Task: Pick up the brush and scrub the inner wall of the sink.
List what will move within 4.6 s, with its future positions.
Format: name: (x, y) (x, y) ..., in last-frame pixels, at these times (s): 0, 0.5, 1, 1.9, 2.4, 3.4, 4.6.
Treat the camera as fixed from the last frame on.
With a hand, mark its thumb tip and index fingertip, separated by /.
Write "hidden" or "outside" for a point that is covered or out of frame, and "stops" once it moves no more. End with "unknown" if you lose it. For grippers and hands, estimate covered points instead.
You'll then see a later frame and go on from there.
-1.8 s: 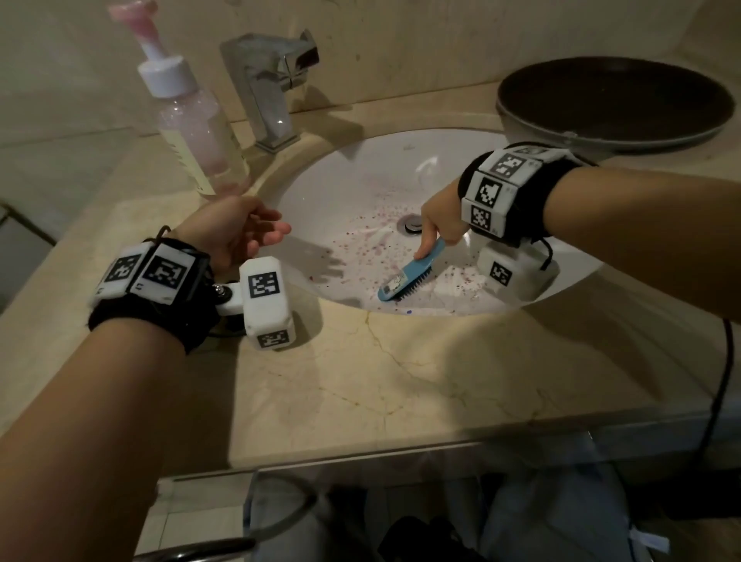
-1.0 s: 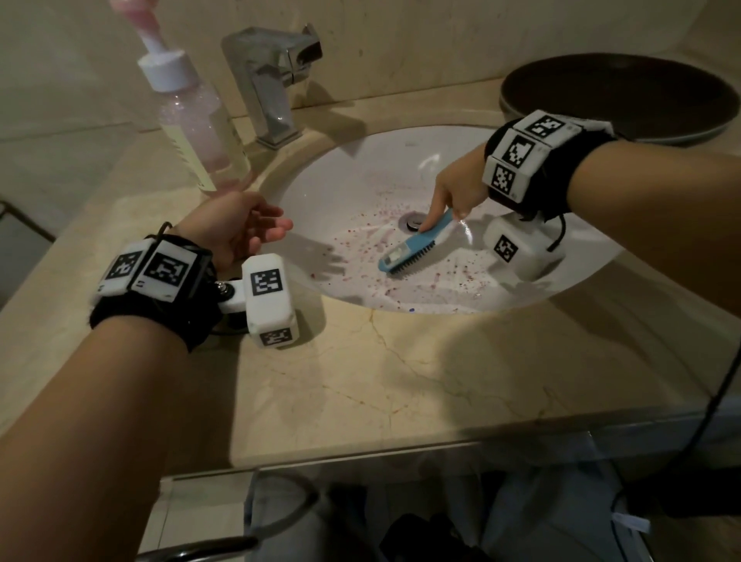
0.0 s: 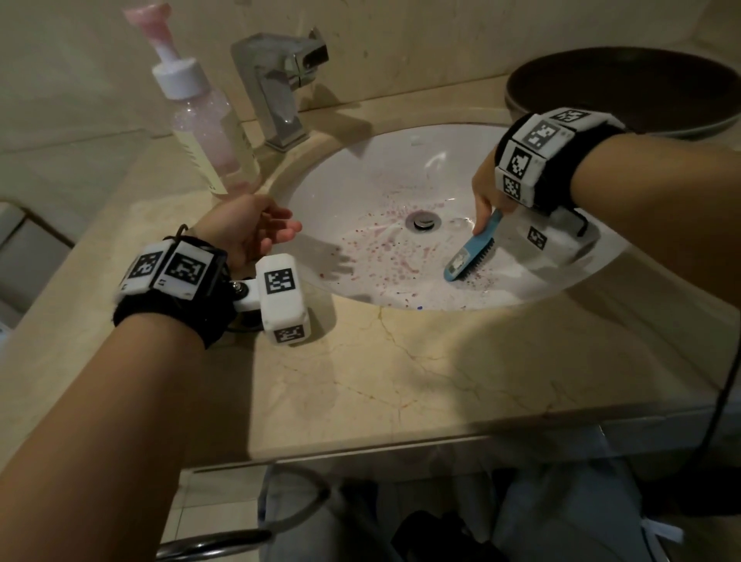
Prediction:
blue scrub brush: (480, 241) (417, 241) (467, 157) (447, 170) (435, 185) (476, 217) (460, 203)
left hand: (273, 202)/(285, 211) (273, 205)/(286, 212) (445, 167)/(454, 199) (450, 166)/(452, 183) (427, 177)/(430, 194) (456, 205)/(442, 221) (444, 207)/(432, 208)
right hand: (497, 224)/(494, 222) (449, 226)/(413, 233) (476, 161)/(451, 144) (549, 140)/(529, 148) (612, 131)/(609, 142) (609, 154)/(600, 168) (608, 156)/(597, 166)

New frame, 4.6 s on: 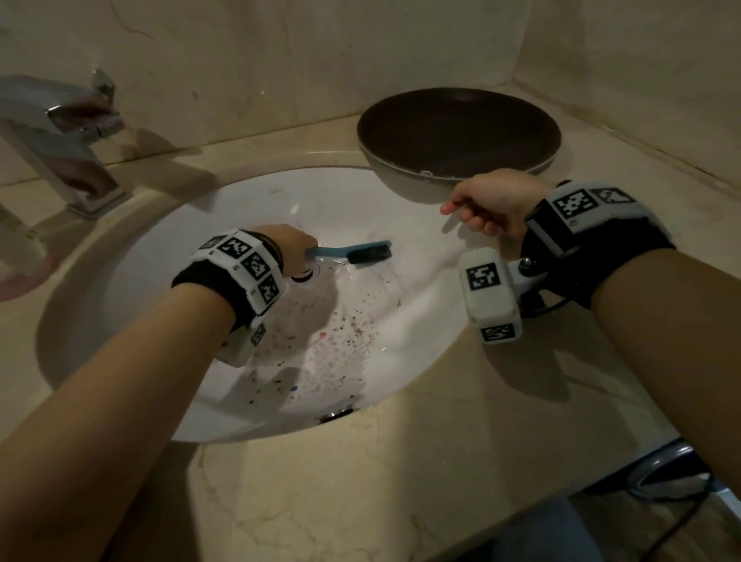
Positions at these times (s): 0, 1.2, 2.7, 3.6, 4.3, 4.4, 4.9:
blue scrub brush: (331, 251) (333, 262) (344, 271) (333, 282) (317, 276) (283, 258) (336, 256)
left hand: (313, 259)/(303, 259) (314, 270)/(304, 282) (328, 259)/(304, 287) (319, 262)/(288, 285) (299, 263)/(271, 293) (266, 253)/(250, 266) (322, 252)/(300, 276)

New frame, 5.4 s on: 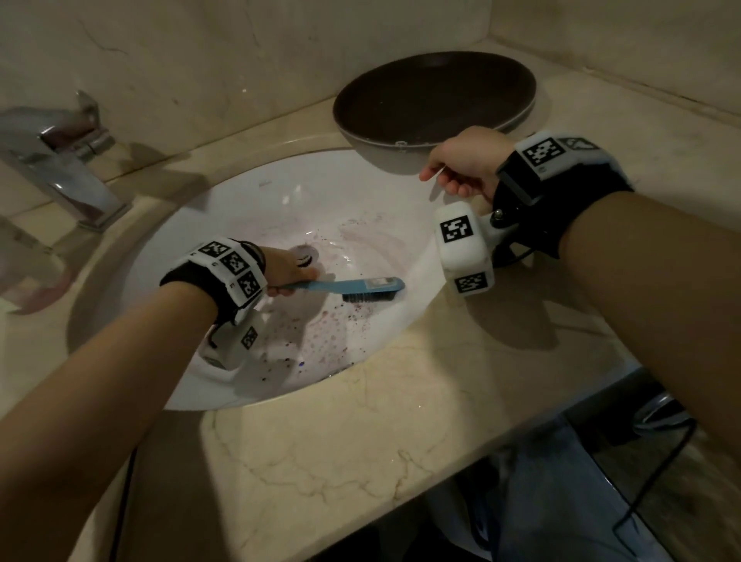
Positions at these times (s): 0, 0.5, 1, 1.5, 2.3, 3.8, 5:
blue scrub brush: (331, 286) (296, 272) (318, 278) (316, 306) (290, 309) (315, 297) (293, 262)
left hand: (320, 273)/(293, 287) (291, 257)/(250, 277) (315, 265)/(278, 285) (302, 285)/(264, 302) (281, 287)/(235, 300) (299, 288)/(261, 307) (269, 274)/(236, 285)
right hand: (433, 169)/(424, 183) (432, 168)/(425, 183) (433, 168)/(424, 182) (433, 168)/(424, 183) (432, 169)/(425, 182) (431, 194)/(419, 209) (435, 197)/(419, 213)

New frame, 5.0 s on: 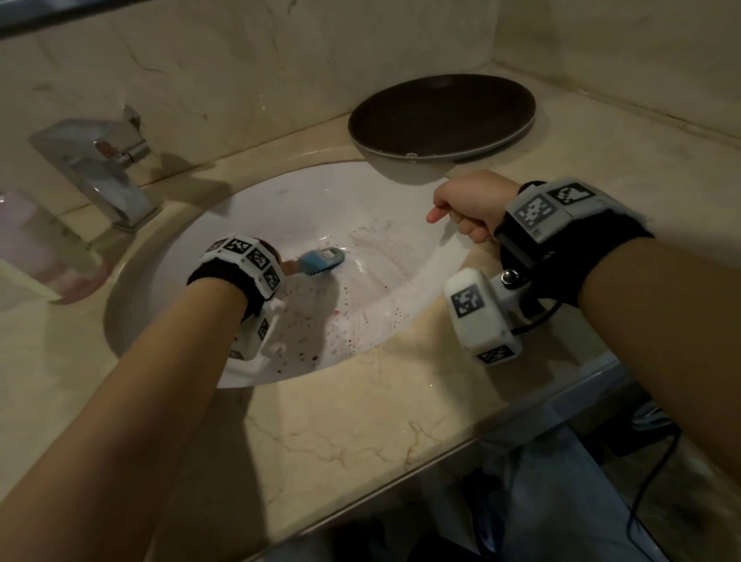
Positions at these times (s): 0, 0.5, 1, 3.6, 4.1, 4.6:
blue scrub brush: (307, 264) (352, 282) (367, 277) hidden hidden (309, 259)
left hand: (284, 275)/(253, 285) (334, 279)/(306, 294) (350, 275)/(327, 290) unknown
right hand: (442, 203)/(427, 217) (441, 202)/(426, 215) (443, 202)/(426, 217) (434, 201)/(435, 209) (433, 200)/(433, 206) (426, 205)/(423, 219)

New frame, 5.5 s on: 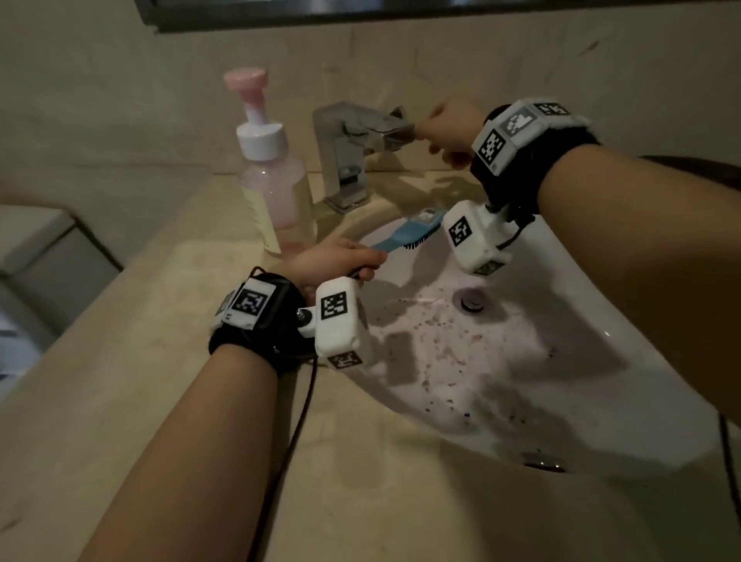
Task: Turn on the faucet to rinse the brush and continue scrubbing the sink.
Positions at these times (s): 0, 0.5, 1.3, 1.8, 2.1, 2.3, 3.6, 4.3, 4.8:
blue scrub brush: (394, 241) (386, 246) (405, 276) (408, 278) (407, 275) (406, 276) (407, 277) (443, 251) (456, 256)
left hand: (384, 257)/(373, 268) (382, 259)/(365, 266) (381, 284)/(397, 297) (382, 285)/(398, 297) (381, 284)/(398, 296) (382, 286)/(399, 297) (382, 282)/(399, 297) (436, 245)/(424, 250) (332, 260)/(320, 255)
right hand: (411, 127)/(418, 134) (394, 123)/(400, 137) (399, 121)/(416, 140) (399, 122)/(416, 136) (400, 122)/(412, 135) (399, 122)/(413, 135) (449, 152)/(454, 165) (423, 230)/(426, 296) (435, 260)/(438, 273)

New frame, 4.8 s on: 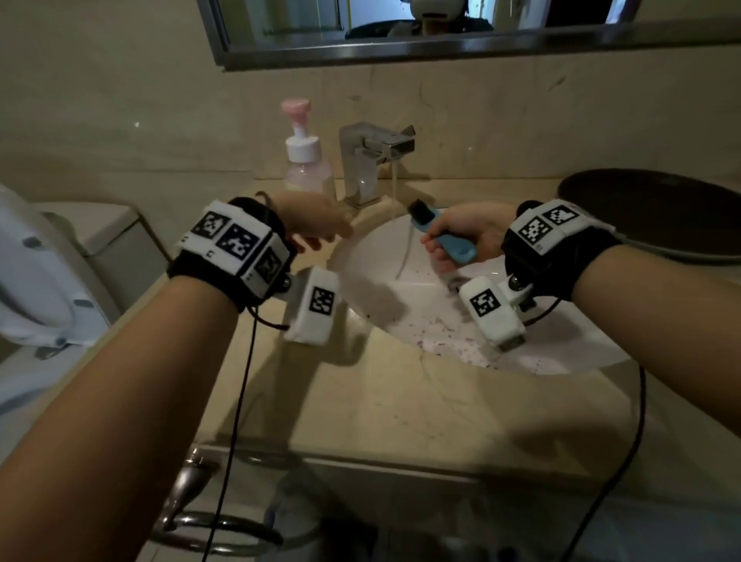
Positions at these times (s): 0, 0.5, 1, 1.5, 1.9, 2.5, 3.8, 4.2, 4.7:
blue scrub brush: (441, 232) (429, 227) (430, 235) (423, 257) (412, 301) (417, 299) (431, 316) (435, 319) (441, 305)
left hand: (351, 230)/(343, 229) (327, 272)/(316, 276) (325, 277)/(304, 245) (343, 267)/(340, 255) (334, 271)/(348, 266) (325, 218)/(331, 228) (334, 234)/(343, 251) (334, 237)/(342, 250) (336, 231)/(342, 251)
right hand: (427, 236)/(427, 242) (420, 223)/(416, 239) (426, 227)/(417, 246) (423, 257)/(436, 266) (426, 295)/(409, 296) (433, 292)/(413, 292) (444, 311)/(421, 310) (451, 312)/(427, 311) (461, 302)/(435, 301)

